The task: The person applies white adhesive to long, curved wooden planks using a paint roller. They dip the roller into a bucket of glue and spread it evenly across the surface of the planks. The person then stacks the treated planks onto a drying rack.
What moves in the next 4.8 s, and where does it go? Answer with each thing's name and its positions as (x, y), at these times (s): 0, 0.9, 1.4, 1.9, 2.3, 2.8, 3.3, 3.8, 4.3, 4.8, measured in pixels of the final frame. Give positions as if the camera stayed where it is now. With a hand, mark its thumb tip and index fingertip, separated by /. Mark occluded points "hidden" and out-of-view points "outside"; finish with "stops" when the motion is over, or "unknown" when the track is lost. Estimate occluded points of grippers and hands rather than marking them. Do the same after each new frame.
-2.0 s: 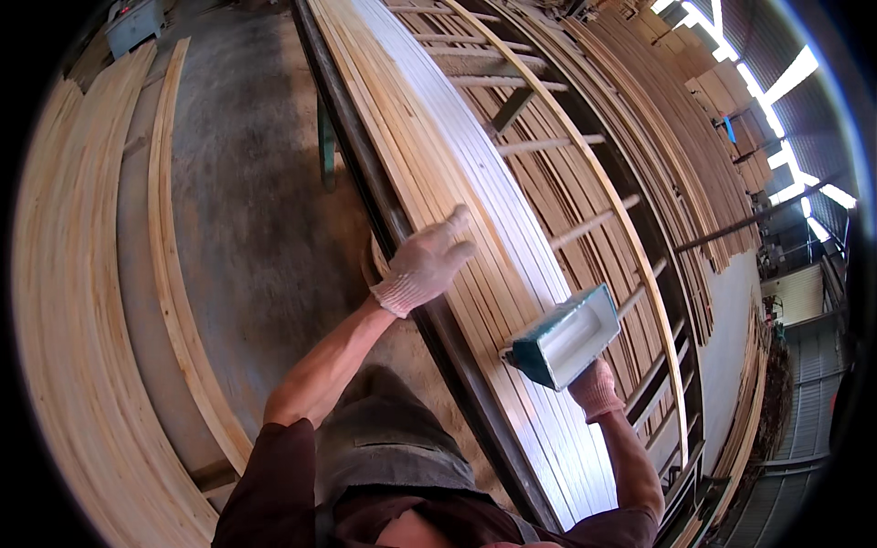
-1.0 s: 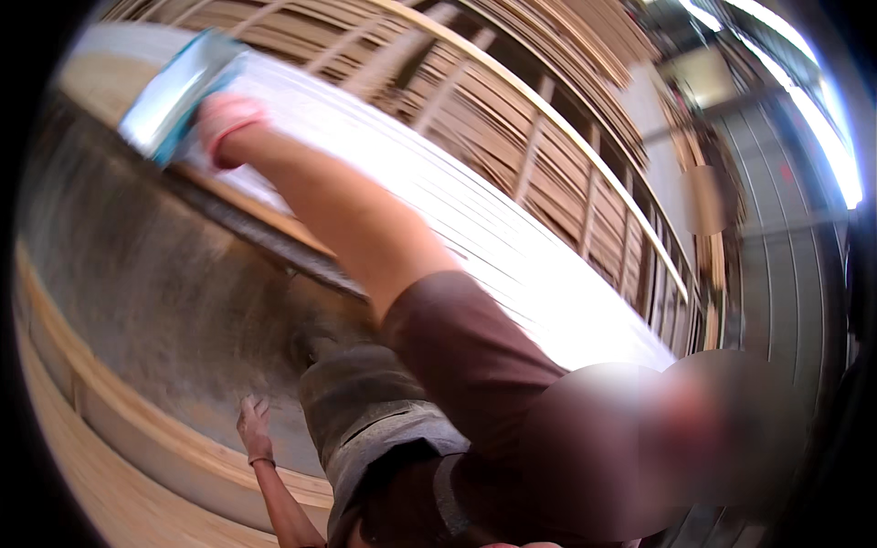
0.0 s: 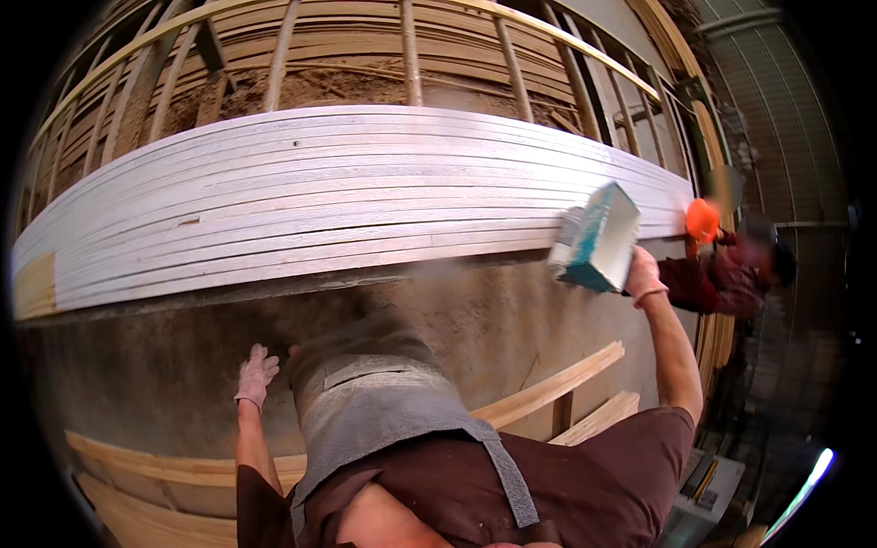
teal glue roller applicator: (599, 240) (203, 154) (70, 197) hidden hidden hidden hidden (82, 266) (112, 196) hidden
left hand: (261, 341)/(270, 345) (202, 405)/(202, 399) (138, 406)/(152, 403) (102, 398)/(113, 395) (58, 373)/(68, 370) (73, 399)/(82, 401) (50, 365)/(60, 364) (67, 367)/(78, 372) (65, 367)/(76, 374) (62, 399)/(70, 398)
right hand: (624, 274)/(621, 265) (223, 176)/(224, 169) (78, 207)/(82, 198) unknown

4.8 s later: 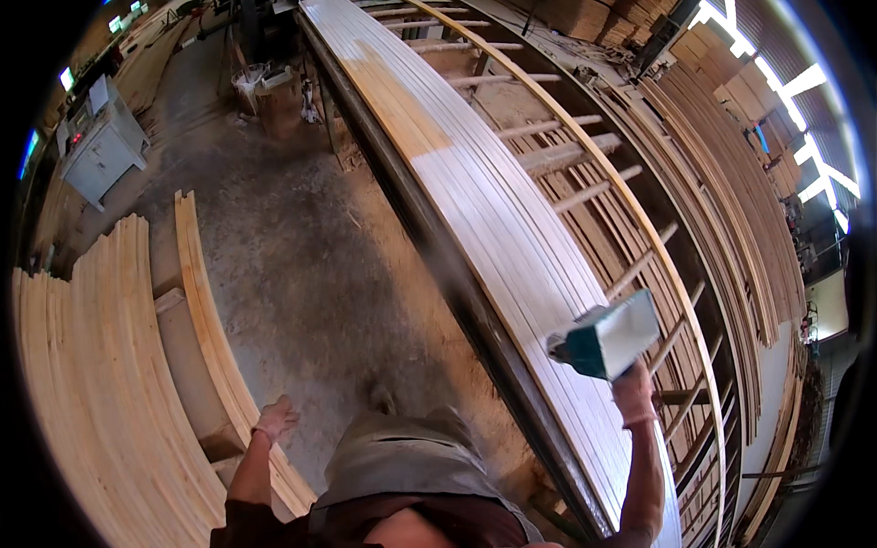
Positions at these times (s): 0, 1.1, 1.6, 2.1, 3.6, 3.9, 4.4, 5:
teal glue roller applicator: (607, 337) (363, 35) (334, 36) (434, 169) (465, 62) (446, 61) (393, 7) (288, 45)
left hand: (289, 400)/(297, 407) (249, 237)/(254, 248) (235, 199)/(243, 221) (271, 186)/(274, 203) (239, 184)/(236, 192) (262, 142)/(265, 160) (242, 154)/(246, 170) (226, 117)/(230, 133)
right hand: (613, 367)/(613, 359) (368, 45)/(377, 45) (353, 48)/(361, 51) (440, 222)/(451, 219) (468, 92)/(483, 98) (449, 85)/(463, 90) (396, 19)/(405, 19) (291, 59)/(293, 60)

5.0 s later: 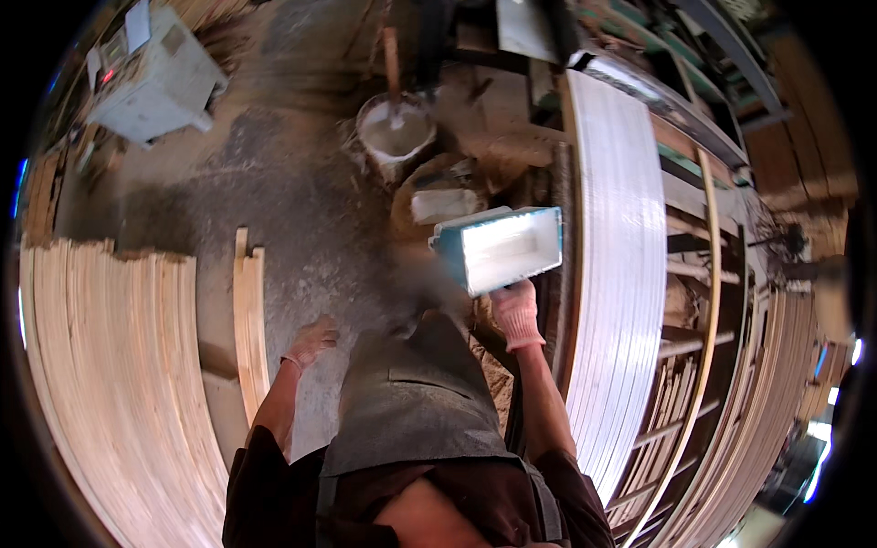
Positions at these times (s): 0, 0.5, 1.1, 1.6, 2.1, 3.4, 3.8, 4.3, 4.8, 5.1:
teal glue roller applicator: (502, 248) (466, 213) (441, 209) (465, 199) stops
bundle of long wooden planks: hidden hidden hidden (646, 325) (646, 325) (624, 502) (630, 504) (668, 393) (648, 426) (647, 437)
left hand: (324, 319)/(329, 325) (302, 395)/(311, 411) (260, 305)/(266, 323) (291, 250)/(298, 272) (398, 302)/(385, 305) (502, 299)/(479, 302) (521, 301)/(498, 304) (625, 251)/(594, 287) (669, 250)/(653, 274) (674, 262)/(666, 272)
right hand: (489, 286)/(491, 276) (460, 242)/(468, 242) (441, 250)/(441, 252) (448, 279)/(457, 278) (661, 468)/(648, 460) (670, 447)/(656, 451) (607, 467)/(598, 473) (617, 455)/(598, 460) (617, 449)/(606, 452) (644, 454)/(627, 448)

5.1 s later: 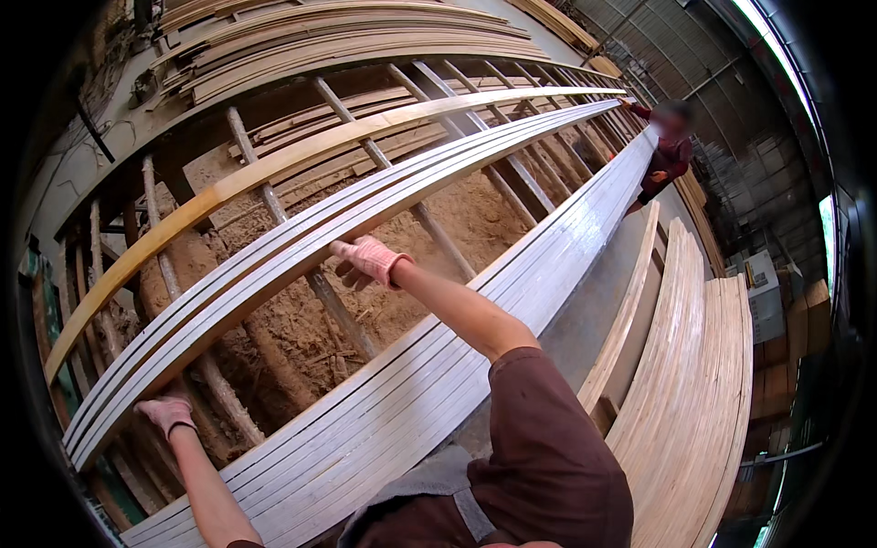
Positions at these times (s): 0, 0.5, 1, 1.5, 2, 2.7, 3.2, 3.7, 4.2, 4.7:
bundle of long wooden planks: (308, 236) (186, 301) (282, 228) (281, 229) (297, 247) (185, 327) (175, 220) (183, 215) stops
bundle of long wooden planks: (384, 377) (384, 377) (384, 377) (384, 377) (384, 377) (384, 377) (384, 377) (299, 439) (278, 437) (229, 330)
left hand: (133, 392)/(144, 369) (124, 371)/(141, 345) (119, 362)/(137, 355) (114, 341)/(131, 342) (132, 366)/(149, 368) (187, 397)/(197, 407) (193, 474)/(187, 458) (257, 501)/(190, 469) (289, 483)/(219, 441) (212, 386)/(149, 333)
right hand: (329, 248)/(335, 262) (341, 208)/(325, 217) (325, 207)/(313, 200) (321, 202)/(317, 202) (335, 228)/(331, 236) (351, 248)/(354, 258) (304, 155)/(292, 166) (384, 330)/(410, 332) (382, 327)/(392, 328) (309, 238)/(320, 246)

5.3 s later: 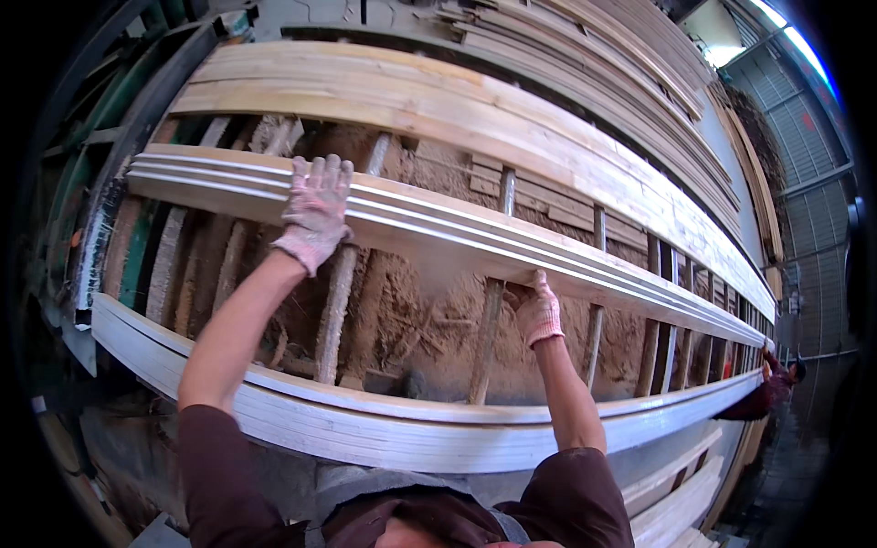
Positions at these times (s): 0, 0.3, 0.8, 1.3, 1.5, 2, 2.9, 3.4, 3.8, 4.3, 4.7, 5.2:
bundle of long wooden planks: (425, 226) (422, 165) (394, 184) (350, 242) (316, 254) (406, 176) (394, 163) stops
bundle of long wooden planks: (397, 433) (397, 433) (397, 433) (397, 433) (397, 433) (397, 433) (410, 372) (450, 379) (475, 305) (371, 272) (368, 251) (318, 285)
left hand: (355, 232)/(347, 163) (340, 230)/(325, 168) (285, 277)/(255, 217) (221, 367)/(177, 323) (210, 408)/(177, 377) (305, 474)/(307, 471) (349, 401)/(351, 397) (345, 389)/(347, 392) (365, 311)/(364, 317) (231, 262)/(274, 230) (242, 243)/(280, 219) (217, 297)/(252, 271)
right hand: (541, 269)/(528, 267) (548, 210)/(539, 203) (559, 223)/(552, 227) (543, 318)/(536, 320) (544, 320)/(536, 326) (541, 227)/(531, 239) (599, 329)/(563, 338) (533, 415)/(524, 404) (551, 355)/(533, 337) (554, 349)/(543, 318) (572, 321)/(555, 289) (582, 356)/(569, 327)

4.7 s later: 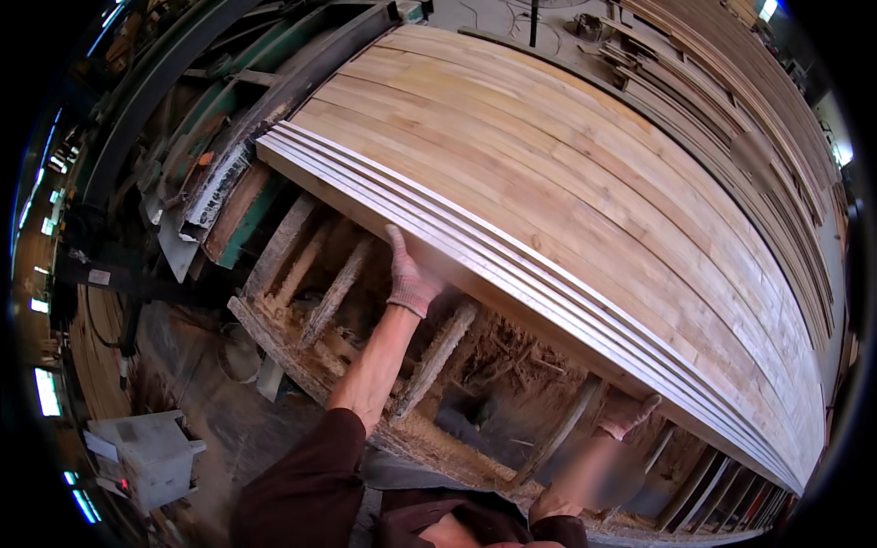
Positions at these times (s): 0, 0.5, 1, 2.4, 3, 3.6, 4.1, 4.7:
bundle of long wooden planks: (500, 274) (435, 295) (495, 379) (566, 366) (593, 409) hidden hidden hidden
left hand: (382, 228)/(424, 216) (343, 270)/(383, 256) (352, 297)/(382, 297) (388, 305)/(404, 312) (378, 315)/(384, 327) (384, 454)/(393, 457) (345, 499)/(342, 475) (311, 508)/(322, 502)
right hand: (659, 401)/(654, 364) (654, 436)/(653, 405) (616, 457)/(612, 434) (604, 437)/(598, 428) (588, 443)/(575, 442) (573, 461)/(544, 455) (426, 489)/(413, 483) (463, 463)/(465, 453)

